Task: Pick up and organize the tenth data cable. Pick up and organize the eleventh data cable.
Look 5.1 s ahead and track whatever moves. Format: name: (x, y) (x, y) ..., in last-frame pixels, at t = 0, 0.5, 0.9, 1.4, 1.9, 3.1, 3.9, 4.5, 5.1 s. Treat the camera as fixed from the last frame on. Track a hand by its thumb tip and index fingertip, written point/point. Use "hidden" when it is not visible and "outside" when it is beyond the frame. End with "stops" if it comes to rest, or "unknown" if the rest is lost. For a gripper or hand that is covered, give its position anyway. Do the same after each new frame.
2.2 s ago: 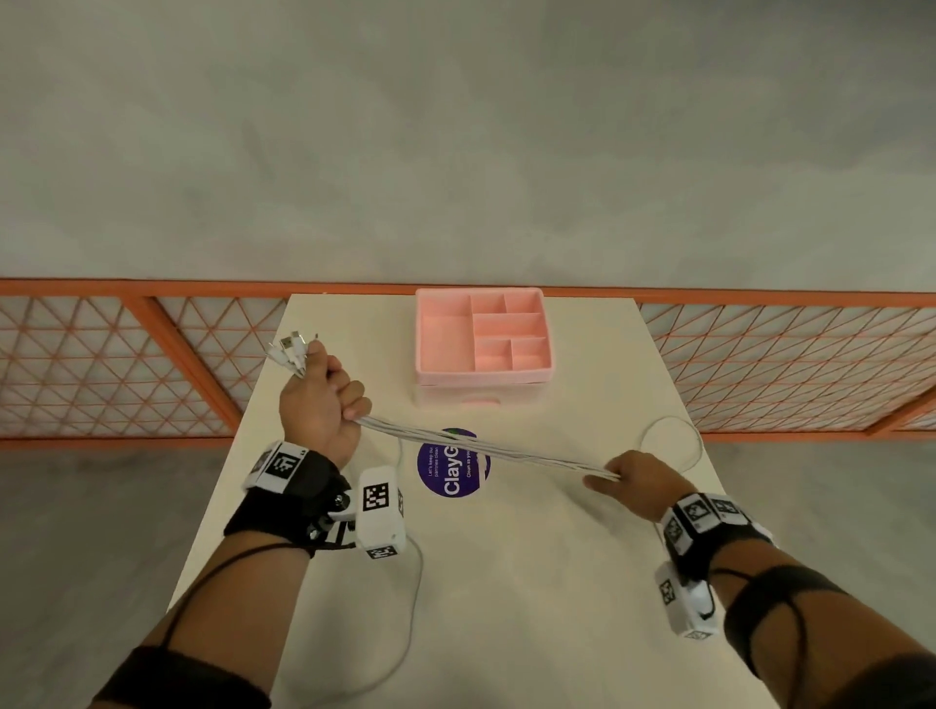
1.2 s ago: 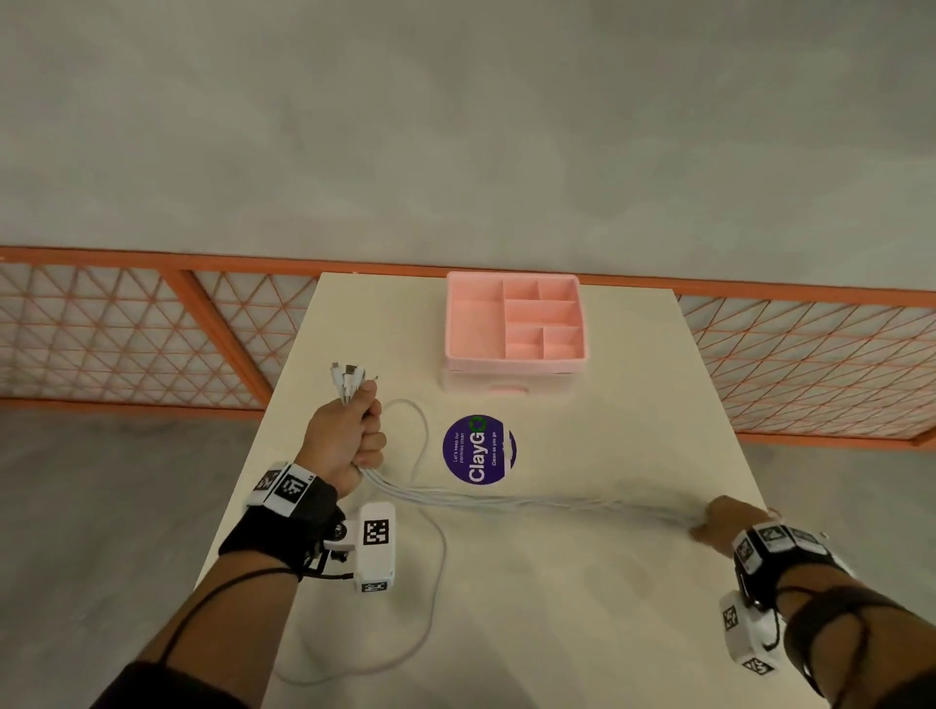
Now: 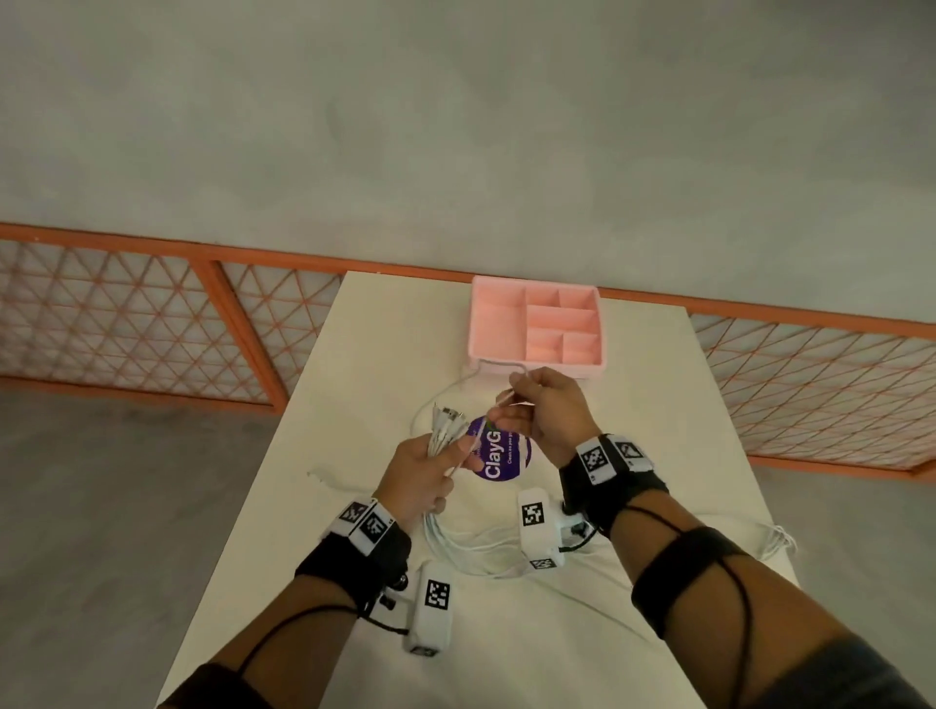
bundle of white data cables: (483, 553) (532, 549) (526, 544) (500, 536) (502, 532) (512, 503) (507, 501) (511, 505) (477, 440)
single white data cable: (500, 398) (682, 381) (651, 475) (690, 462) (694, 459) hidden hidden hidden hidden
left hand: (468, 438)/(472, 450) (462, 447)/(460, 457) (472, 430)/(472, 437) (446, 406)/(459, 426) (481, 413)/(490, 431) (501, 405)/(508, 429) (510, 402)/(515, 427) (511, 437)/(522, 439) (393, 337)/(406, 356)
right hand: (511, 375)/(518, 385) (718, 356)/(718, 362) (624, 400)/(633, 393) (517, 414)/(507, 432) (484, 428)/(485, 454) (505, 390)/(511, 384) (519, 359)/(507, 353) (491, 390)/(482, 403) (491, 468)/(508, 487)

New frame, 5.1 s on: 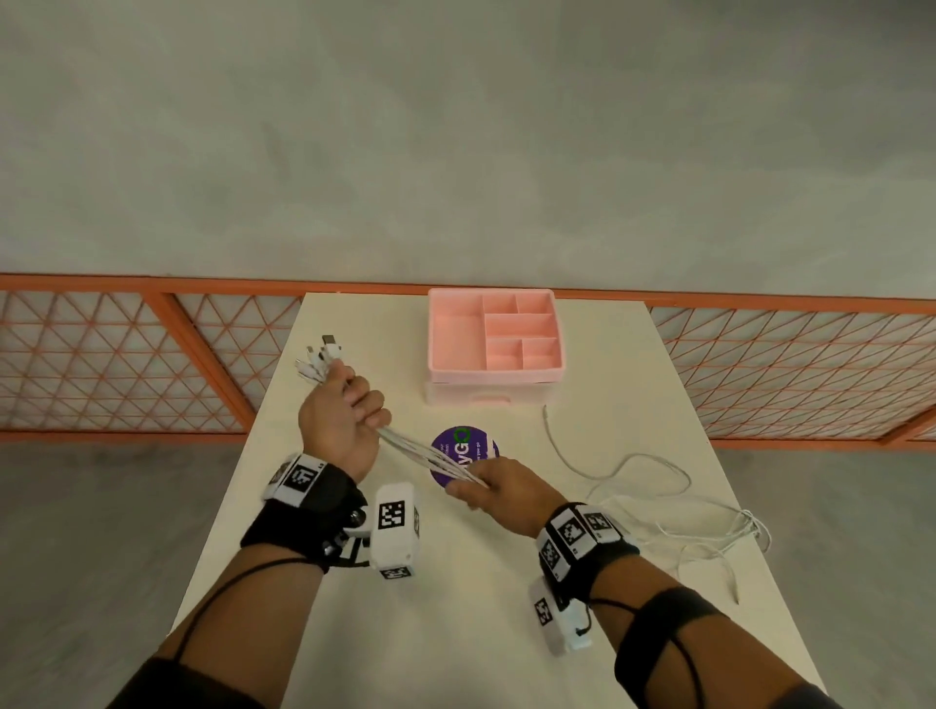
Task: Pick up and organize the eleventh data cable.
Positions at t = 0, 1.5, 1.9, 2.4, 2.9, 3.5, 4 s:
bundle of white data cables: (431, 458) (496, 505) (426, 466) (417, 457) (474, 420) (447, 486) (501, 371)
left hand: (336, 362)/(349, 380) (344, 381)/(355, 399) (381, 380)/(392, 401) (387, 421)/(397, 421) (404, 411)/(411, 439) (489, 388)/(477, 443) (467, 350)/(445, 398)
right hand: (448, 484)/(468, 502) (636, 559)/(663, 534) (404, 494)/(414, 458) (435, 462)/(460, 495) (488, 406)/(515, 444) (486, 422)/(505, 426) (521, 398)/(538, 409)

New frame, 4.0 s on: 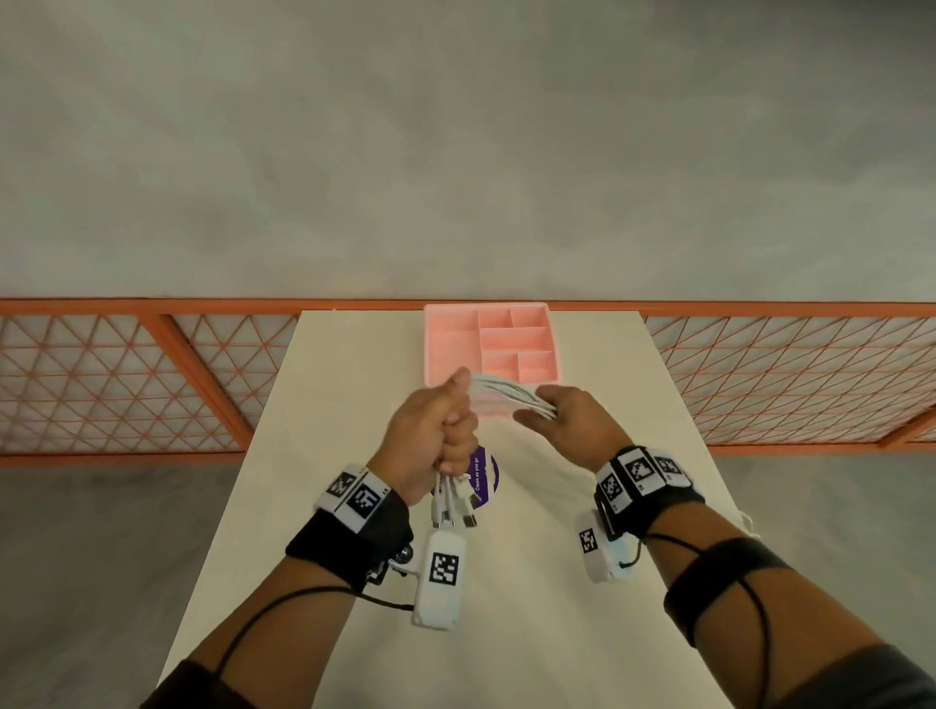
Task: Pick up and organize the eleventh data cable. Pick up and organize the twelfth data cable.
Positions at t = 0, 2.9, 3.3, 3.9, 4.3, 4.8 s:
bundle of white data cables: (497, 389) (488, 468) (461, 459) (493, 494) (506, 449) (502, 432)
left hand: (462, 369)/(441, 418) (460, 321)/(453, 386) (404, 355)/(438, 395) (505, 414)/(487, 471) (525, 396)/(523, 458) (505, 395)/(471, 427)

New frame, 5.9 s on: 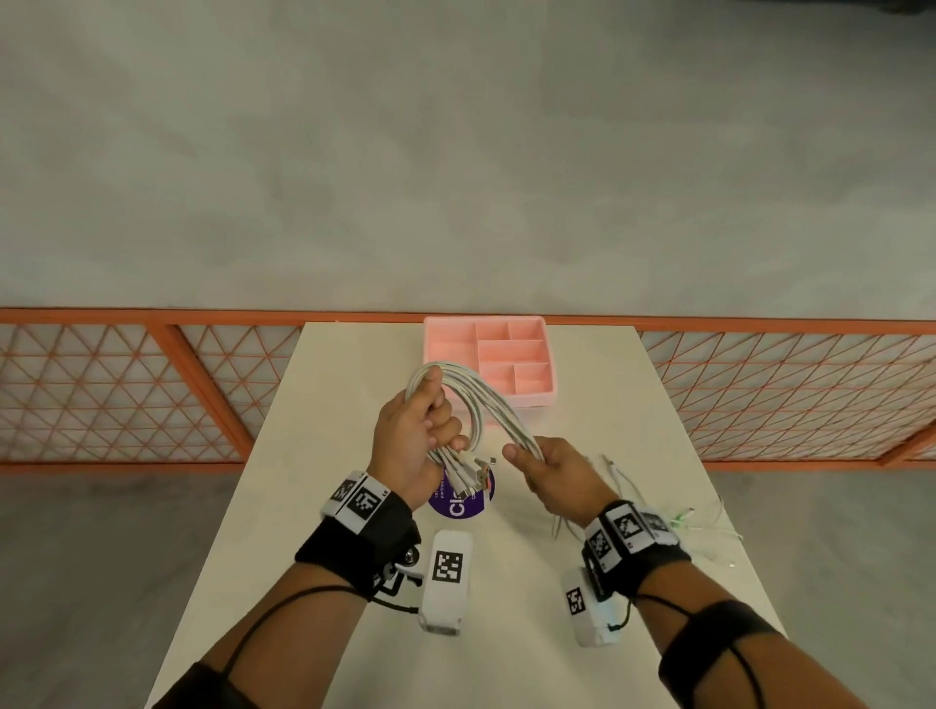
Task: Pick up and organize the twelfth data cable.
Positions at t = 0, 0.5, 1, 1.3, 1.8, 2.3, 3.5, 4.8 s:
bundle of white data cables: (471, 409) (444, 404) (444, 452) (452, 413) (484, 449) (492, 442) (476, 437) (449, 430)
left hand: (438, 369)/(435, 406) (397, 341)/(402, 376) (434, 365)/(442, 387) (480, 419)/(467, 401) (517, 470)/(488, 466) (505, 424)/(513, 437) (462, 382)/(458, 419) (426, 372)/(433, 398)
right hand: (504, 447)/(532, 473) (468, 488)/(490, 520) (433, 524)/(460, 547) (458, 517)/(472, 533) (496, 469)/(504, 460) (501, 399)/(526, 424) (469, 438)/(483, 409) (439, 487)/(451, 504)

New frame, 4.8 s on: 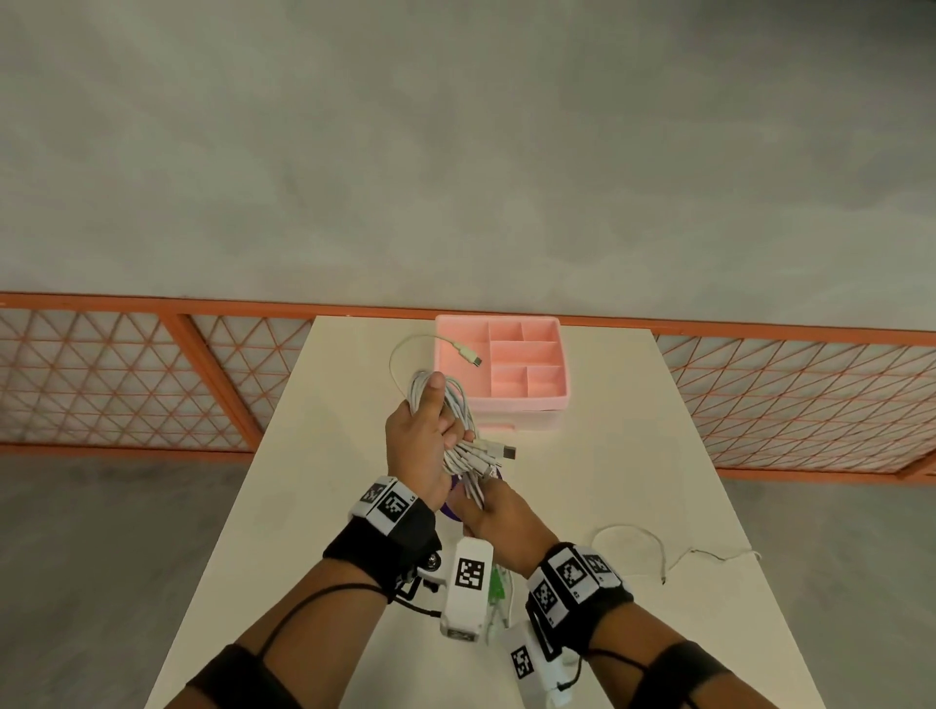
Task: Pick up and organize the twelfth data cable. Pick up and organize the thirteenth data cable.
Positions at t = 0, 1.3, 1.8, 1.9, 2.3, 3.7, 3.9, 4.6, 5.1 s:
bundle of white data cables: (459, 436) (473, 472) (488, 484) (489, 484) (497, 478) (483, 429) (485, 429) (481, 426) (471, 407)
left hand: (437, 375)/(444, 402) (520, 517)/(497, 462) (505, 503)/(493, 502) (507, 504)/(491, 506) (517, 463)/(511, 486) (468, 387)/(486, 413) (469, 384)/(487, 412) (462, 379)/(481, 406) (452, 362)/(469, 385)
right hand: (447, 493)/(459, 511) (490, 499)/(479, 456) (503, 496)/(477, 438) (519, 482)/(494, 444) (517, 440)/(508, 441) (582, 394)/(519, 411) (564, 399)/(525, 417) (568, 391)/(528, 409) (508, 438)/(488, 432)

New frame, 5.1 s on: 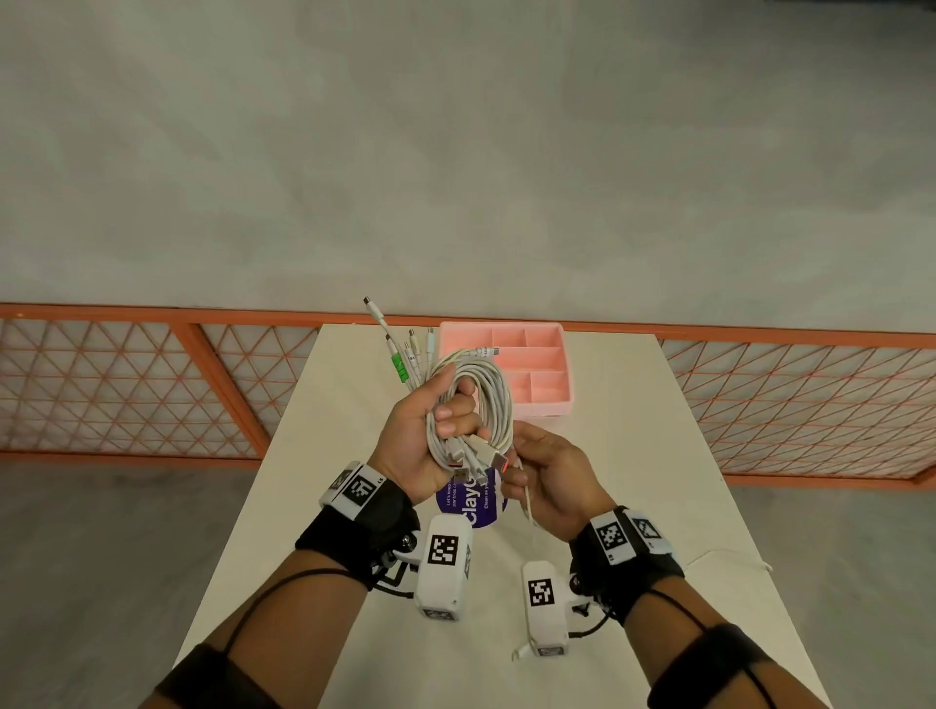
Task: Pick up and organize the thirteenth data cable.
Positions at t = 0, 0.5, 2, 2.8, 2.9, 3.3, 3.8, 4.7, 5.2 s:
bundle of white data cables: (474, 412) (478, 410) (485, 476) (496, 471) (496, 468) (468, 414) (455, 415) (492, 468) (487, 448)
left hand: (455, 368)/(471, 390) (459, 369)/(475, 387) (502, 416)/(498, 467) (513, 460)/(510, 472) (509, 453)/(507, 470) (463, 380)/(459, 394) (461, 387)/(465, 407) (511, 417)/(508, 461) (495, 424)/(491, 444)
right hand: (511, 443)/(491, 437) (499, 441)/(483, 447) (494, 464)/(507, 479) (544, 387)/(565, 414) (543, 389)/(551, 416) (509, 453)/(493, 466) (462, 478)/(473, 504) (492, 430)/(498, 426) (525, 382)/(516, 386)

